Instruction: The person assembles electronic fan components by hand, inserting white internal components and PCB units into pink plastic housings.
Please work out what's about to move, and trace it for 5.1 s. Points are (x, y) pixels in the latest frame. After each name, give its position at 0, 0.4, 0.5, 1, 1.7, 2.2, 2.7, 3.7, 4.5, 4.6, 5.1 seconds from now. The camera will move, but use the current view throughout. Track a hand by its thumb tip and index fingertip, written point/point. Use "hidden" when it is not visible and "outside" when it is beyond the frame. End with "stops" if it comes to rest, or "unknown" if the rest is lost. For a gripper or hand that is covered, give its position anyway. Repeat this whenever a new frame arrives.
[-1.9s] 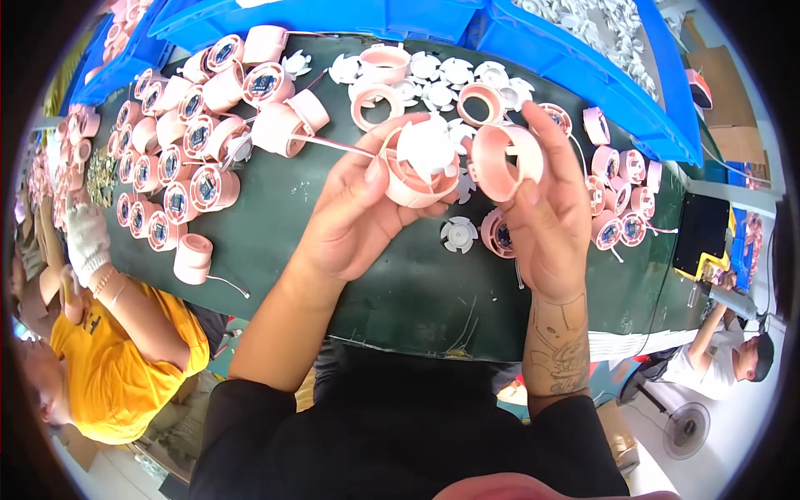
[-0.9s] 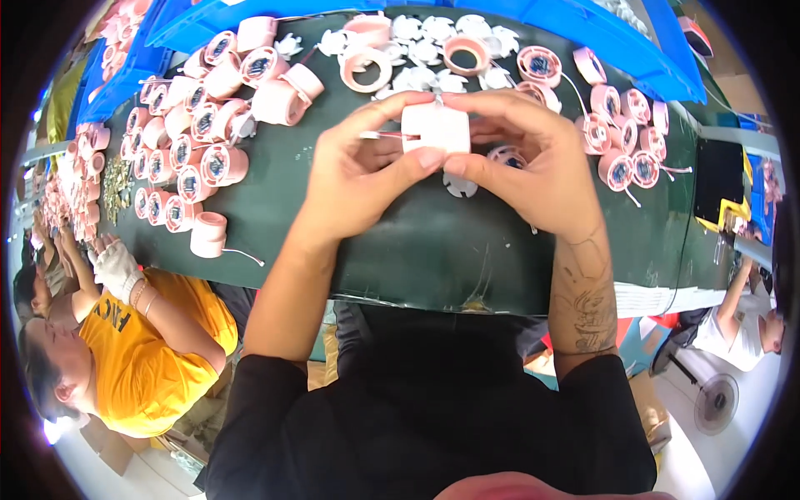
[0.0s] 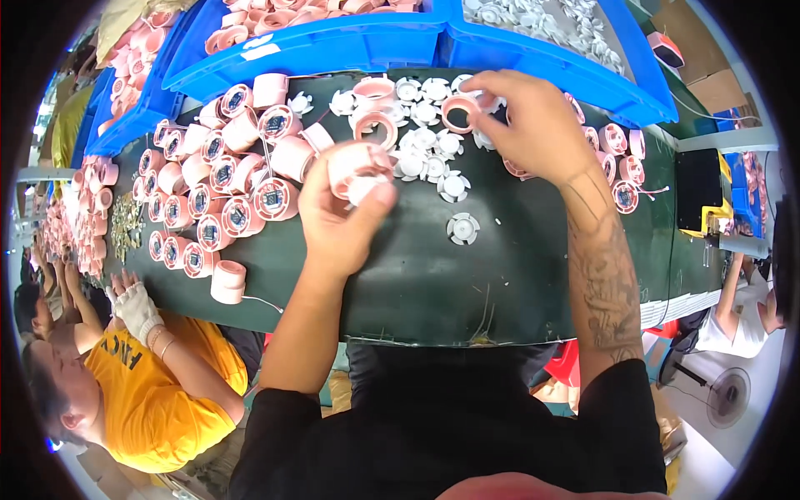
pink fan housing with wire: (360, 171) (401, 173) (413, 175) (435, 156) (436, 155) (459, 170) (296, 203) stops
pink plastic ring cover: (460, 112) (471, 127) (477, 145) (491, 169) (492, 165) (483, 171) hidden hidden hidden hidden hidden
pink fan housing with wire: (518, 165) (518, 165) (518, 165) (518, 165) (518, 165) (518, 165) (522, 151) (377, 188) (449, 215) (436, 196) (420, 166)
pink plastic ring cover: (374, 129) (374, 129) (374, 129) (374, 129) (374, 129) (374, 129) (374, 129) (481, 121) (489, 164) (501, 153) (488, 166)
left hand: (391, 190)/(375, 141) (382, 169)/(405, 136) (394, 171)/(418, 139) (393, 139)/(437, 122) (402, 153)/(424, 115) (465, 195)/(459, 142) (306, 210)/(278, 177) (398, 216)/(374, 153) (432, 220)/(456, 174) (402, 188)/(444, 149) (359, 172)/(423, 130)
right hand: (477, 119)/(470, 89) (474, 153)/(479, 106) (478, 169)/(489, 122) (487, 201)/(499, 143) (493, 195)/(498, 137) (471, 200)/(479, 138) (522, 168)/(526, 129) (462, 145)/(472, 91) (485, 196)/(489, 131) (497, 184)/(502, 126) (483, 203)/(493, 138)

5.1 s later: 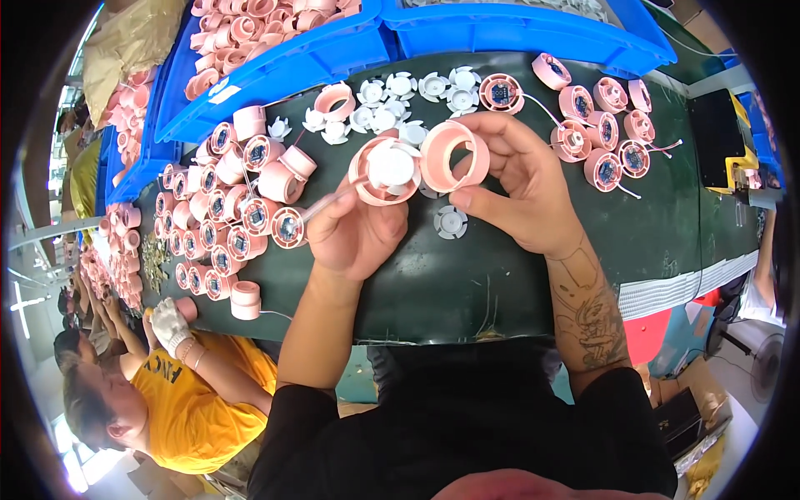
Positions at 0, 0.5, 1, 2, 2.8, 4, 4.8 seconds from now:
pink fan housing with wire: (385, 171) (390, 171) (384, 165) (250, 262) stops
pink fan housing with wire: (500, 94) (500, 94) (500, 94) (510, 95) (449, 226) (390, 161) (377, 161)
white fan blade: hidden hidden hidden hidden hidden (419, 139) (396, 151)
left hand: (324, 191)/(385, 133) (332, 174)/(386, 137) (341, 171)/(382, 129) (253, 262)/(238, 249) (417, 186)/(477, 185) (403, 186)/(373, 133) (387, 181)/(371, 138)
right hand: (452, 199)/(454, 125) (457, 201)/(458, 136) (451, 195)/(450, 128) (518, 90)/(519, 58) (457, 170)/(439, 156) (425, 160)/(419, 125) (412, 178)/(403, 142)

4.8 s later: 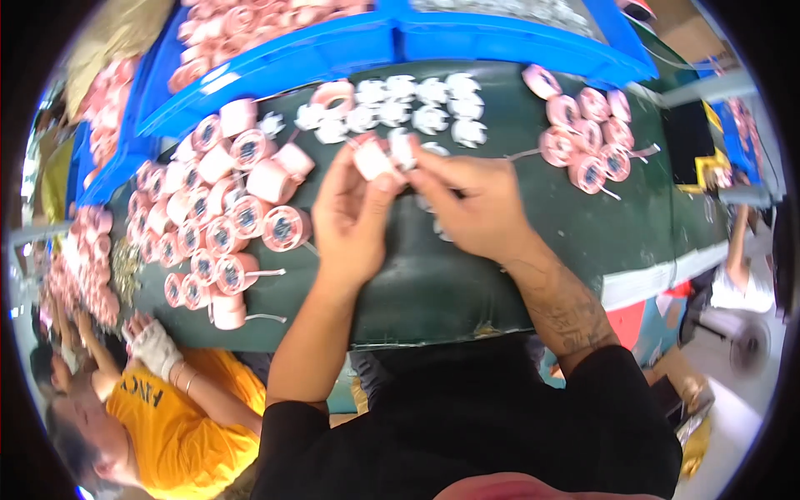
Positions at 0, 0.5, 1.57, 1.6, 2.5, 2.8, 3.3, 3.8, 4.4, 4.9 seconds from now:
pink fan housing with wire: (376, 161) (499, 237) hidden hidden (555, 190) stops
pink fan housing with wire: (586, 172) hidden (395, 143) (396, 145) (413, 154) (451, 167) (522, 127) stops
pink fan housing with wire: (588, 135) (588, 135) (588, 135) (588, 135) (588, 135) (588, 135) (620, 144) (377, 124) (430, 153) (414, 145)
white fan blade: (401, 150) (517, 248) hidden hidden hidden hidden hidden hidden hidden hidden
white fan blade: hidden hidden (473, 105) (468, 111) (433, 143) (470, 169) hidden hidden hidden hidden
white fan blade: hidden hidden (458, 87) (458, 87) (458, 87) (458, 87) (458, 87) (455, 93) (453, 136) (434, 139)
left hand: (390, 180)/(371, 138) (500, 248)/(503, 197) (422, 152)/(393, 116) (422, 157)/(395, 118) (429, 177)/(406, 125) (465, 186)/(454, 135) (501, 122)/(503, 114) (343, 124)/(377, 103) (447, 175)/(419, 118) (431, 165)/(400, 112)
right hand: (416, 177)/(408, 142) (551, 183)/(560, 159) (474, 114)/(476, 94) (473, 120)/(474, 100) (453, 171)/(442, 148) (555, 148)/(552, 131) (600, 173)/(615, 132) (460, 100)/(455, 80) (451, 154)/(443, 120) (438, 167)/(429, 124)

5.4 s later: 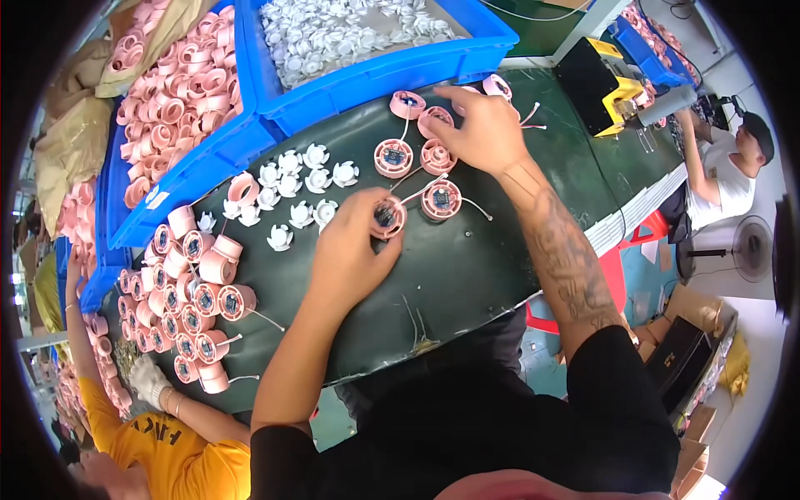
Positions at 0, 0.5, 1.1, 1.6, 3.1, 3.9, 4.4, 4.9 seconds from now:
pink fan housing with wire: (435, 121) (349, 210) (250, 196) (287, 210) (303, 209) (374, 235) stops
pink fan housing with wire: (438, 156) (438, 156) (438, 156) (438, 156) (438, 156) (417, 104) (267, 204) (302, 206)
white fan blade: hidden hidden hidden hidden (319, 155) (319, 155) (330, 148) (325, 185)
left hand: (397, 232)/(385, 192) (342, 223)/(317, 185) (250, 212)/(244, 190) (298, 225)/(267, 190) (317, 222)/(303, 189) (309, 213)/(328, 207) (256, 205)/(271, 182) (328, 217)/(292, 183)
right hand: (431, 121)/(440, 97) (358, 225)/(324, 176) (336, 188)/(336, 190) (314, 203)/(308, 188) (341, 213)/(338, 197) (416, 133)/(417, 94) (331, 149)/(340, 134) (328, 201)/(319, 183)

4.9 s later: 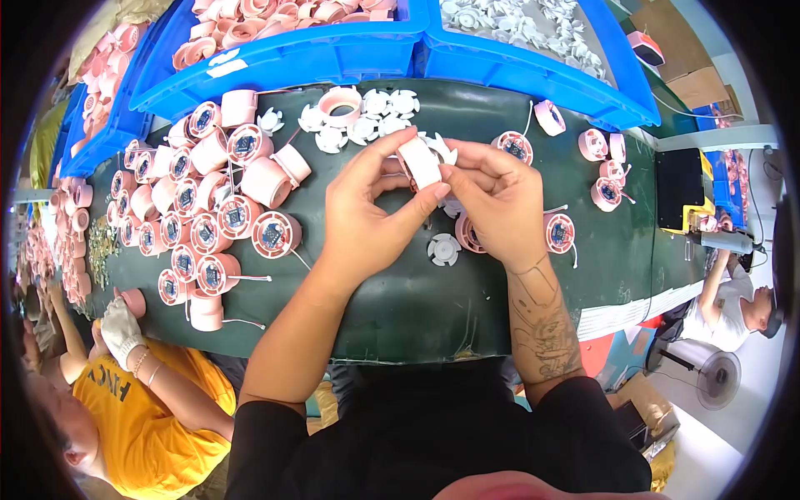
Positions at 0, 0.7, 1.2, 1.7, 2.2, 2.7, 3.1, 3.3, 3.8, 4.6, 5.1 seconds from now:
pink fan housing with wire: (419, 164) (414, 173) (499, 112) (541, 135) stops
pink fan housing with wire: (549, 117) (549, 117) (568, 119) (350, 134) (403, 167) (405, 167) (408, 175) (449, 181) (479, 138) stops
pink fan housing with wire: (606, 194) (606, 194) (606, 194) (606, 194) (606, 194) (606, 194) (606, 194) (606, 194) (573, 198) (396, 160) (399, 162)
white fan blade: (441, 150) (432, 164) hidden hidden hidden hidden hidden hidden hidden hidden hidden
left hand: (442, 189)/(415, 130) (436, 191)/(420, 139) (505, 129)/(476, 93) (326, 127)/(361, 107) (424, 194)/(393, 137) (429, 195)/(402, 134) (428, 203)/(418, 143) (458, 204)/(454, 148) (489, 235)/(497, 138) (416, 185)/(390, 123) (423, 187)/(405, 135)
right hand: (446, 171)/(440, 145) (445, 188)/(446, 167) (579, 120)/(577, 116) (439, 155)/(452, 153) (433, 181)/(426, 153) (437, 179)/(435, 148) (450, 208)/(437, 181) (580, 178)/(580, 166) (580, 204)/(581, 166) (423, 165)/(425, 144) (433, 183)/(432, 154)

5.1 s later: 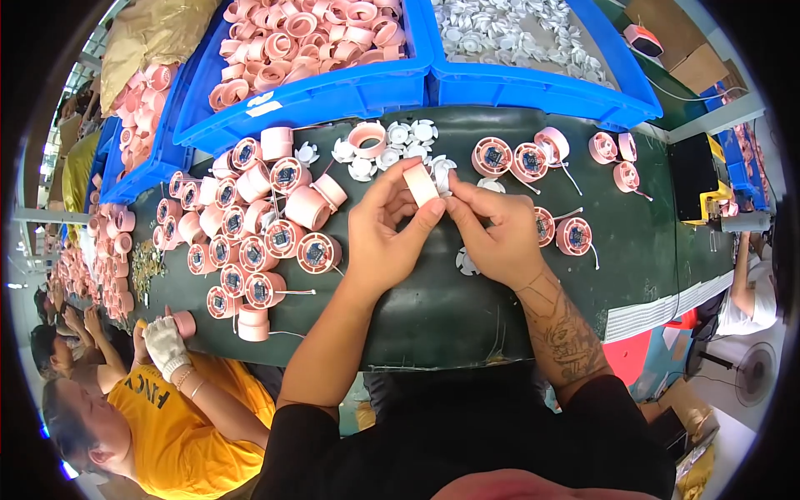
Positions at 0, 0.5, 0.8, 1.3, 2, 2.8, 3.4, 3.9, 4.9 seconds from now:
pink fan housing with wire: (421, 185) (462, 199) (477, 186) stops
pink fan housing with wire: (602, 147) (608, 154) (603, 142) (371, 157) (409, 167) (410, 196) (411, 190) (423, 195) (463, 241)
white fan blade: hidden hidden hidden hidden (487, 152) (453, 183) (439, 179) (446, 180) hidden
left hand: (444, 205)/(424, 160) (475, 226)/(454, 180) (436, 192)/(431, 160) (369, 163)/(371, 140) (407, 178)/(403, 142) (420, 219)/(387, 166) (424, 211)/(392, 158) (440, 216)/(414, 164) (436, 210)/(432, 192)
right hand: (452, 201)/(449, 175) (598, 162)/(607, 143) (593, 156)/(604, 140) (472, 275)/(463, 259) (464, 165)/(490, 144) (460, 196)/(462, 181) (447, 197)/(445, 177) (447, 200)/(444, 177) (603, 175)/(627, 152)

